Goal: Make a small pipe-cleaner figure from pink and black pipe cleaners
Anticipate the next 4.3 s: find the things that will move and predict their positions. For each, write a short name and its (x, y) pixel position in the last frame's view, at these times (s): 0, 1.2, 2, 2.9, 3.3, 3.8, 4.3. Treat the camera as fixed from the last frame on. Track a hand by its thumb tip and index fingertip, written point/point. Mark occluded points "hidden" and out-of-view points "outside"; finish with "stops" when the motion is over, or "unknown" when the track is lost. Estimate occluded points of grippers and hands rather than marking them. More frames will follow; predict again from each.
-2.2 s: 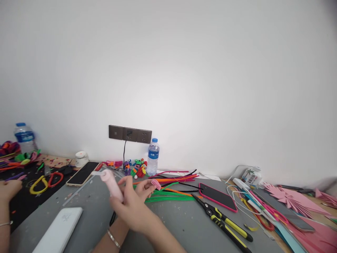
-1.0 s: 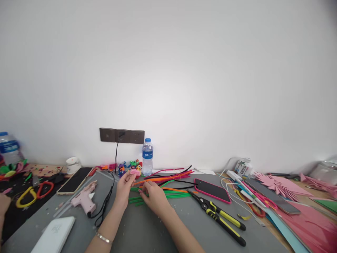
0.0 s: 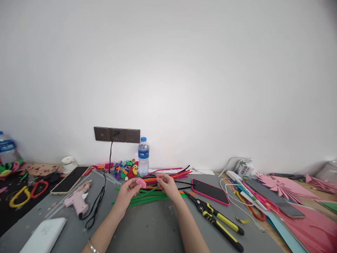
short pink pipe-cleaner piece: (157, 176) (152, 177) (153, 177) (146, 181) (145, 182) (145, 182) hidden
right hand: (156, 177)/(156, 178) (154, 177)/(153, 178) (152, 177)/(154, 183) (146, 183)/(149, 187) (146, 184)/(149, 186) stops

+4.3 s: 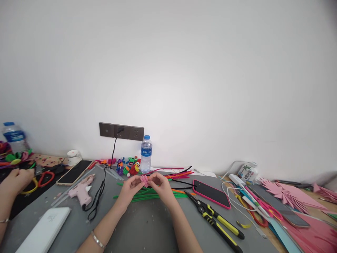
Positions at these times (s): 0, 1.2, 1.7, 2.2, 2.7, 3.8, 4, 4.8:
right hand: (148, 180)/(149, 182) (148, 181)/(146, 183) (148, 181)/(146, 183) (148, 181)/(145, 182) (146, 180)/(145, 182) (146, 180)/(141, 179) stops

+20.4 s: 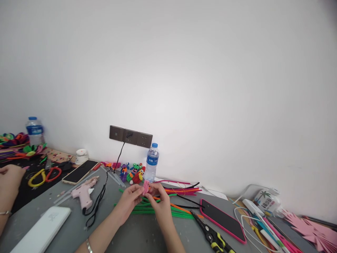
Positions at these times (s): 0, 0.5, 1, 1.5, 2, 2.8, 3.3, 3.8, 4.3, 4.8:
left hand: (145, 188)/(142, 193) (145, 188)/(143, 193) (144, 188)/(142, 194) (145, 188)/(142, 195) (145, 189)/(142, 195) (145, 188)/(142, 195) (143, 187)/(143, 189) (145, 187)/(146, 192) (149, 195)/(148, 187) (148, 193)/(147, 189)

